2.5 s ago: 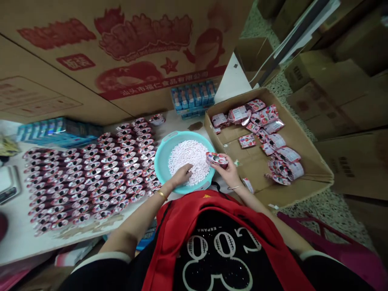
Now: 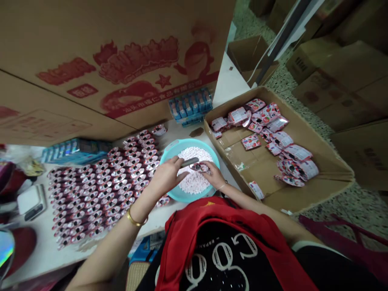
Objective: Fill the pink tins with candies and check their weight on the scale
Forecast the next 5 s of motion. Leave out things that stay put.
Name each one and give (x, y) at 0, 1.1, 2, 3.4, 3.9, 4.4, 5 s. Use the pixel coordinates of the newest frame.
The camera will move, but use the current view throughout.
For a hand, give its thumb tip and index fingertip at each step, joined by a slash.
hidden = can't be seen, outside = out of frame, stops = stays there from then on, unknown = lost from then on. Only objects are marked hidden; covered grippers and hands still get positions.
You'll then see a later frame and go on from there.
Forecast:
metal scoop: (189, 162) (189, 156) (196, 172) (197, 176) (193, 168) (195, 156) (161, 138)
pink candy pouch: (199, 167) (163, 135) stops
pink candy pouch: (251, 142) (246, 141) (211, 164) (213, 159) (202, 169) (197, 159) (164, 140)
left hand: (188, 174)/(188, 165) (183, 159)/(185, 157) (188, 176)/(192, 171) (194, 181)/(196, 178) (186, 172)/(189, 172) (188, 162)/(187, 156) (162, 143)/(160, 139)
right hand: (201, 172)/(200, 165) (243, 145)/(247, 135) (213, 169)/(210, 161) (212, 163)/(213, 155) (203, 171)/(198, 163) (200, 159)/(200, 148) (218, 136)/(215, 126)

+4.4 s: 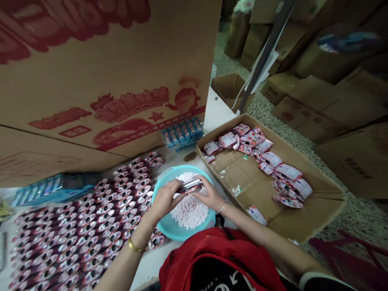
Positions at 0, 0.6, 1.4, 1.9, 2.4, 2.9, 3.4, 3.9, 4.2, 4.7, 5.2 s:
metal scoop: (191, 184) (156, 165) (197, 204) (192, 203) (179, 201) (197, 197) (189, 198) (190, 198) (193, 188) (153, 173) (165, 176)
pink candy pouch: (193, 188) (158, 167) stops
pink candy pouch: (211, 148) (212, 152) (217, 190) (205, 194) (203, 192) (208, 186) (204, 190) (198, 196) (195, 194) (156, 175) (160, 174)
pink candy pouch: hidden hidden (216, 149) (216, 149) (216, 149) (216, 149) (216, 149) (216, 149) (216, 149) (215, 149) (218, 158)
left hand: (184, 193)/(183, 185) (156, 170)/(154, 166) (194, 210)/(199, 205) (185, 209)/(188, 203) (172, 207)/(175, 206) (196, 206)/(201, 200) (183, 206)/(184, 201) (183, 206)/(186, 201) (188, 198)/(187, 189) (156, 176)/(152, 175) (163, 183)/(163, 179)
right hand: (196, 188)/(196, 176) (213, 159)/(209, 149) (212, 196)/(217, 187) (208, 199)/(205, 191) (206, 198)/(202, 189) (207, 192)/(207, 184) (206, 195)/(201, 187) (201, 201)/(196, 194) (193, 196)/(191, 187) (206, 156)/(211, 153) (217, 162)/(222, 154)

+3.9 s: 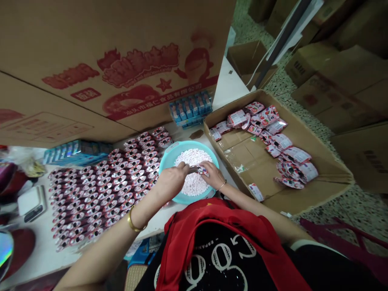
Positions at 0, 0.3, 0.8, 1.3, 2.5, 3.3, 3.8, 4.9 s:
metal scoop: (193, 169) (197, 160) (159, 146) (170, 150) (193, 173) (194, 172) (194, 176) (184, 168)
pink candy pouch: (201, 170) (198, 167) (162, 149) stops
pink candy pouch: (222, 127) (222, 127) (221, 128) (223, 136) (206, 171) (210, 160) (212, 160) (186, 173)
left hand: (186, 175)/(189, 171) (191, 168)/(191, 161) (162, 149)/(158, 148) (168, 156)/(169, 152) (184, 178)/(188, 174) (192, 176)/(197, 173) (188, 182)/(191, 174) (181, 176)/(180, 172)
right hand: (203, 174)/(199, 167) (196, 168)/(194, 160) (211, 135)/(217, 132) (222, 139)/(228, 132) (207, 175)/(204, 167) (209, 166)/(212, 159) (211, 166)/(213, 159) (197, 172)/(199, 157)

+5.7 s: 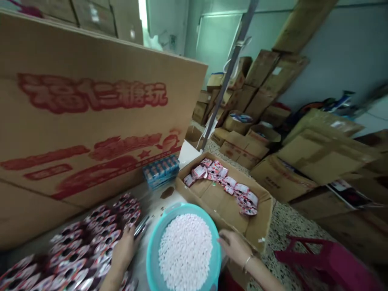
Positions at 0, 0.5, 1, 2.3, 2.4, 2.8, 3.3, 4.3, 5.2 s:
metal scoop: (141, 227) (191, 234) (200, 229) (163, 229) (165, 232) (179, 238) (195, 218) (197, 227) (197, 206)
turquoise basin of candies: (184, 251) (184, 251) (184, 251) (192, 218) stops
shallow cardboard box: (224, 198) (222, 198) (235, 185) (240, 180) stops
pink candy pouch: (131, 229) (146, 229) stops
pink candy pouch: (240, 232) (240, 232) (240, 232) hidden hidden (245, 216) (232, 196) (215, 200) (206, 207)
left hand: (139, 232)/(137, 226) (198, 241)/(194, 248) (205, 235)/(200, 234) (170, 239)/(163, 238) (171, 236)/(161, 235) (176, 246)/(175, 243) (195, 222)/(194, 221) (198, 232)/(199, 224) (191, 214)/(192, 214)

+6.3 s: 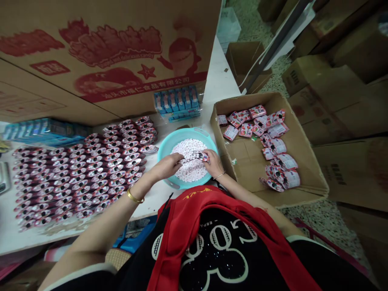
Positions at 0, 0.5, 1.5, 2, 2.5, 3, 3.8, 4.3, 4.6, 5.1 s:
metal scoop: (188, 159) (191, 152) (146, 145) (192, 155) (193, 166) (188, 155) (194, 163) (188, 160) (190, 154) (194, 162)
pink candy pouch: (201, 156) (196, 160) (149, 149) stops
pink candy pouch: (230, 133) (230, 133) (226, 130) (238, 140) (215, 151) (197, 155) (208, 148) (203, 151) (197, 157) (191, 165)
left hand: (181, 164)/(184, 162) (186, 164)/(185, 157) (148, 151)/(143, 146) (186, 159)/(191, 158) (187, 171)/(190, 166) (180, 158)/(183, 159) (192, 168)/(196, 167) (180, 162)/(184, 159) (180, 156)/(184, 156) (185, 167)/(186, 159)
right hand: (205, 160)/(201, 153) (196, 164)/(196, 159) (226, 137)/(226, 127) (233, 141)/(240, 135) (211, 155)/(215, 147) (200, 159)/(197, 151) (205, 152)/(208, 145) (204, 155)/(203, 147) (198, 160)/(194, 152) (190, 167)/(189, 156)

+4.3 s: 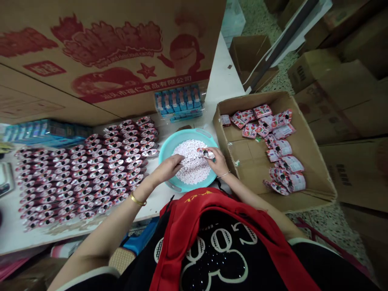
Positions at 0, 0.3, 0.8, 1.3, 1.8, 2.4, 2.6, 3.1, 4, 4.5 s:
metal scoop: (190, 162) (192, 158) (196, 166) (186, 158) (179, 153) (195, 168) (194, 166) (192, 159) (192, 166) (190, 165)
pink candy pouch: (206, 154) (199, 159) (193, 168) (168, 163) (149, 160) stops
pink candy pouch: (250, 130) (250, 130) (250, 130) (248, 128) (241, 133) (209, 185) (216, 173) (200, 158) (209, 152) (207, 153)
right hand: (207, 157)/(206, 149) (201, 162)/(197, 154) (192, 170)/(191, 159) (244, 133)/(251, 123) (240, 139)/(245, 131) (213, 195)/(205, 174) (214, 181)/(213, 170) (205, 163)/(198, 155) (208, 156)/(208, 148) (207, 158)/(206, 149)

